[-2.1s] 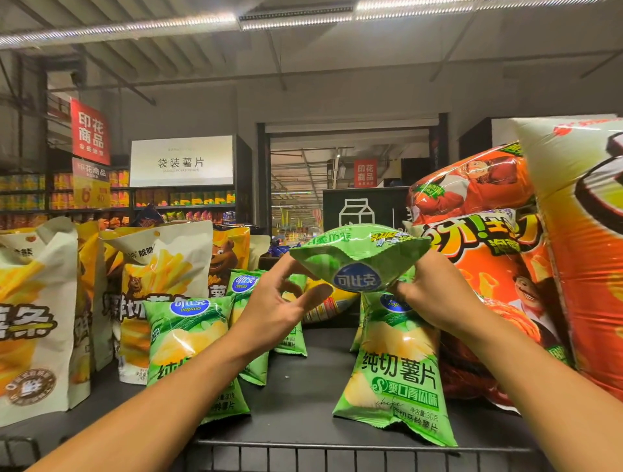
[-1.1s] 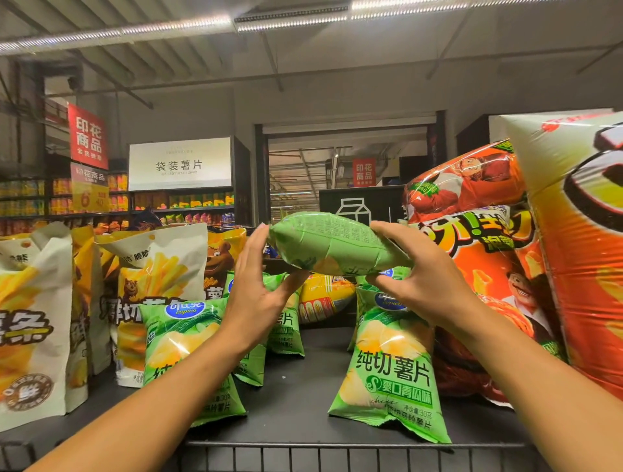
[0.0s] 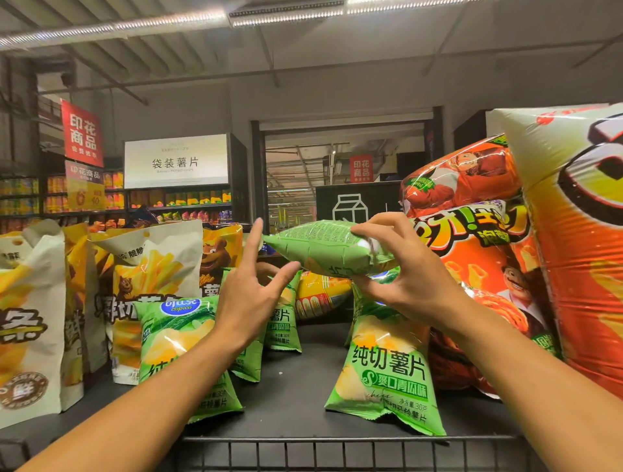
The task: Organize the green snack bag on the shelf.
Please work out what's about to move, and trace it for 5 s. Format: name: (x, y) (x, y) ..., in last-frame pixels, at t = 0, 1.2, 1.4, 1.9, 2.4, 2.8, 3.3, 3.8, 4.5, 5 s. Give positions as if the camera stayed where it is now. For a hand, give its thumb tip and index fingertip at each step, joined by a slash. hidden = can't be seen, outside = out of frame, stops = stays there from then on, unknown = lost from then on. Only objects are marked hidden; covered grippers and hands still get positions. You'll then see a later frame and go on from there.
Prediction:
green cucumber chip bag: (329, 248) (328, 256) (330, 248) (317, 250) (321, 243) (320, 241) (326, 244) (317, 253) (321, 245) (307, 248)
left hand: (303, 266)/(260, 213) (312, 290)/(283, 231) (292, 262)/(289, 249) (312, 290)/(300, 254) (315, 295)/(299, 242) (313, 293)/(296, 239) (303, 284)/(292, 238) (311, 288)/(299, 239) (300, 272)/(308, 247) (304, 272)/(297, 248)
right hand: (355, 281)/(351, 227) (354, 285)/(350, 235) (362, 278)/(357, 229) (375, 267)/(347, 234) (347, 274)/(346, 237) (350, 270)/(346, 235) (355, 264)/(354, 225) (355, 265)/(340, 230) (351, 270)/(350, 226) (354, 277)/(341, 234)

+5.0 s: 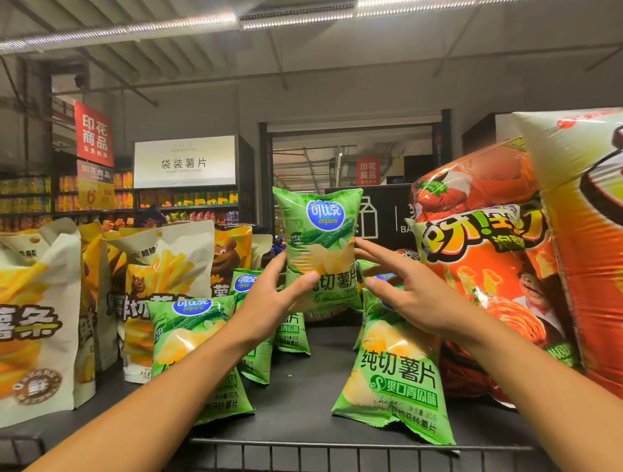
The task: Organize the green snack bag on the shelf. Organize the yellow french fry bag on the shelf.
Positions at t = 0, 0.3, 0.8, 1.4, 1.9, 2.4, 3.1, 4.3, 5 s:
green cucumber chip bag: (320, 250) (306, 263) (316, 313) (324, 309) (319, 311) (319, 311) (319, 311) hidden hidden
green cucumber chip bag: (193, 351) (193, 351) (193, 351) (193, 351) (193, 351) (193, 351) (251, 315) (291, 323) (291, 323)
yellow and white french fry bag: (167, 292) (167, 292) (167, 292) (167, 292) (167, 292) (167, 292) (167, 292) (167, 292) (160, 302)
left hand: (317, 274)/(309, 250) (304, 279)/(293, 261) (309, 327)/(299, 302) (309, 309)/(295, 286) (260, 302)/(258, 276) (133, 349)/(128, 337) (221, 337)/(226, 285) (127, 353)/(138, 340) (106, 357)/(121, 336)
right hand: (366, 280)/(354, 237) (371, 282)/(358, 250) (371, 291)/(366, 264) (371, 285)/(367, 273) (366, 277)/(361, 260) (256, 312)/(267, 290) (242, 334)/(287, 284) (173, 303)/(206, 274) (148, 331)/(168, 314)

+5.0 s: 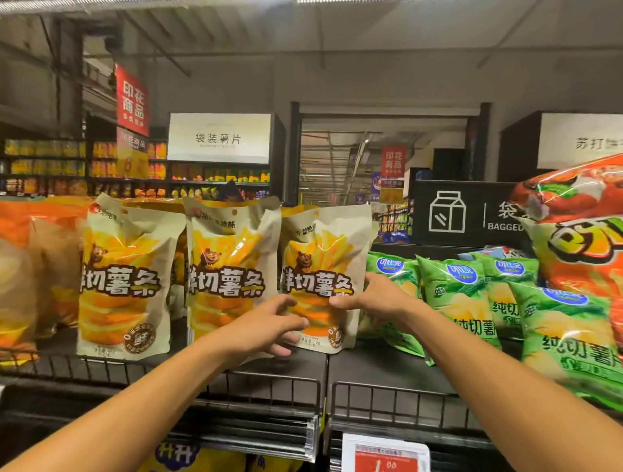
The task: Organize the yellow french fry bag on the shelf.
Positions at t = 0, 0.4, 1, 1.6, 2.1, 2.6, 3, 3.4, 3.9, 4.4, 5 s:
yellow and white french fry bag: (323, 277) (337, 266) (375, 257) (374, 267) (376, 266) (383, 253) (381, 262) (379, 261) (375, 244) (370, 249) (369, 261)
left hand: (309, 321)/(303, 304) (301, 319)/(308, 318) (367, 290)/(353, 267) (364, 299)/(356, 267) (369, 301)/(355, 267) (364, 301)/(354, 267) (340, 292)/(336, 265) (338, 292)/(335, 264) (365, 284)/(352, 240) (359, 281)/(350, 241) (352, 267)/(344, 256)
right hand: (328, 302)/(335, 289) (345, 284)/(352, 269) (405, 272)/(393, 263) (404, 282)/(391, 270) (400, 300)/(392, 266) (405, 300)/(409, 254) (397, 295)/(406, 272) (399, 296)/(406, 274) (412, 278)/(412, 245) (414, 273)/(405, 247) (415, 272)/(397, 254)

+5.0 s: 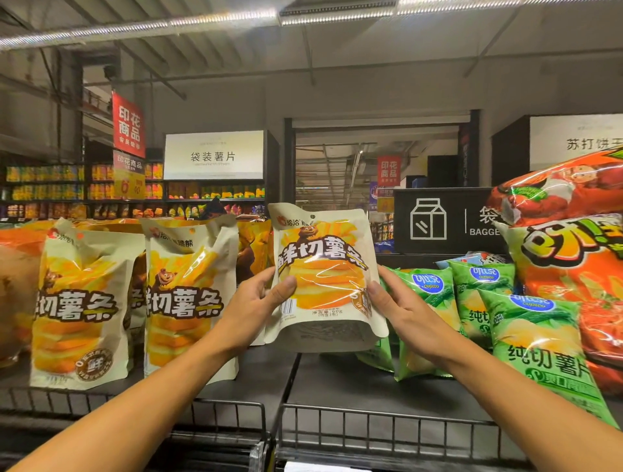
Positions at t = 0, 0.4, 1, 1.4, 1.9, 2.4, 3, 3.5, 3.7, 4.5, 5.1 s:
yellow and white french fry bag: (326, 274) (324, 276) (332, 262) (339, 258) (349, 245) (322, 254) (317, 262) (331, 268) (333, 269) (337, 274) (340, 278)
left hand: (298, 282)/(301, 270) (305, 285)/(303, 269) (303, 295)/(298, 255) (302, 290)/(296, 257) (322, 312)/(318, 263) (309, 307)/(293, 252) (313, 309)/(306, 277) (317, 310)/(313, 281) (316, 311)/(313, 282) (309, 315)/(305, 278) (293, 320)/(304, 293)
right hand: (369, 284)/(355, 266) (369, 287)/(356, 269) (364, 304)/(360, 271) (365, 301)/(357, 274) (367, 289)/(370, 258) (359, 301)/(347, 265) (354, 308)/(357, 266) (356, 323)/(362, 273) (353, 328)/(362, 274) (354, 321)/(361, 284) (359, 335)/(363, 284)

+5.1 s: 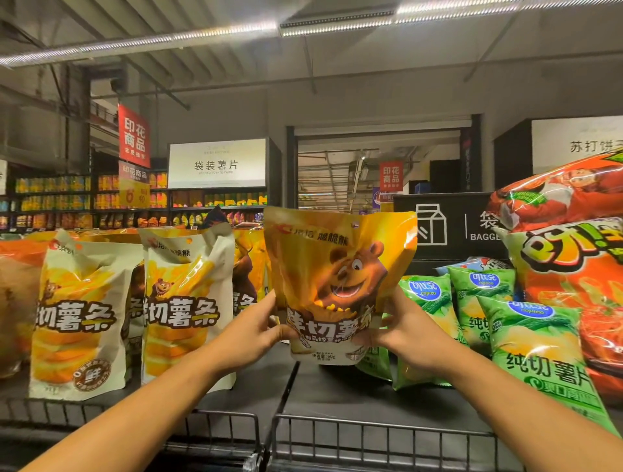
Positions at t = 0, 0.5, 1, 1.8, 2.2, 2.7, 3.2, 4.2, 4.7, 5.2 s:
yellow and white french fry bag: (336, 285) (335, 290) (332, 277) (331, 286) (331, 295) (330, 300) (334, 284) (351, 270) (327, 266) (332, 281)
left hand: (290, 328)/(300, 301) (285, 325)/(299, 304) (301, 316)/(303, 290) (299, 312)/(311, 297) (295, 307)/(309, 306) (296, 310)/(303, 315) (301, 320)/(300, 293) (303, 312)/(295, 272) (310, 335)/(298, 265) (318, 346)/(302, 275)
right hand: (355, 344)/(359, 292) (347, 342)/(350, 297) (352, 319)/(354, 288) (358, 307)/(351, 292) (361, 305)/(356, 286) (360, 305)/(358, 283) (349, 327)/(355, 286) (352, 317)/(363, 281) (358, 307)/(343, 280) (356, 309)/(348, 298)

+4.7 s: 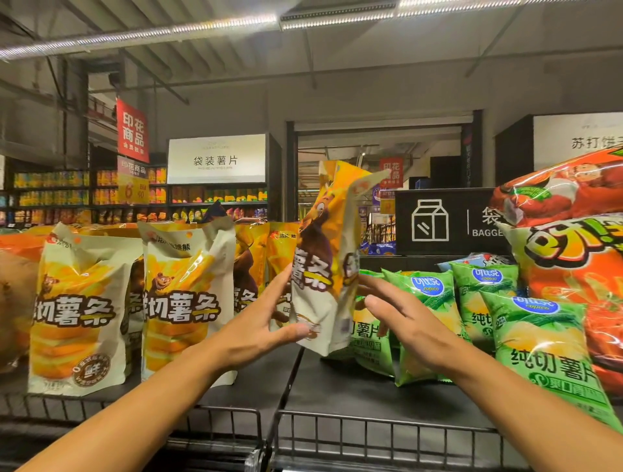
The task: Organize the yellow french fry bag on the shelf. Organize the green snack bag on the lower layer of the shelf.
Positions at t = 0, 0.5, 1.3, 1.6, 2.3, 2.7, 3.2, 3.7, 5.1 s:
yellow and white french fry bag: (330, 261) (335, 276) (344, 278) (343, 278) (331, 276) (331, 281) (309, 302) (299, 302) (277, 354)
left hand: (313, 330)/(300, 260) (321, 341)/(304, 269) (307, 311)/(317, 283) (319, 333)/(318, 296) (293, 316)/(296, 285) (287, 297)/(282, 266) (284, 288)/(275, 272) (269, 336)/(265, 284) outside
right hand: (361, 302)/(346, 275) (359, 304)/(350, 294) (356, 311)/(378, 256) (354, 310)/(379, 259) (359, 312)/(371, 259) (350, 319)/(365, 277) (331, 334)/(346, 298) (326, 339)/(351, 303) outside

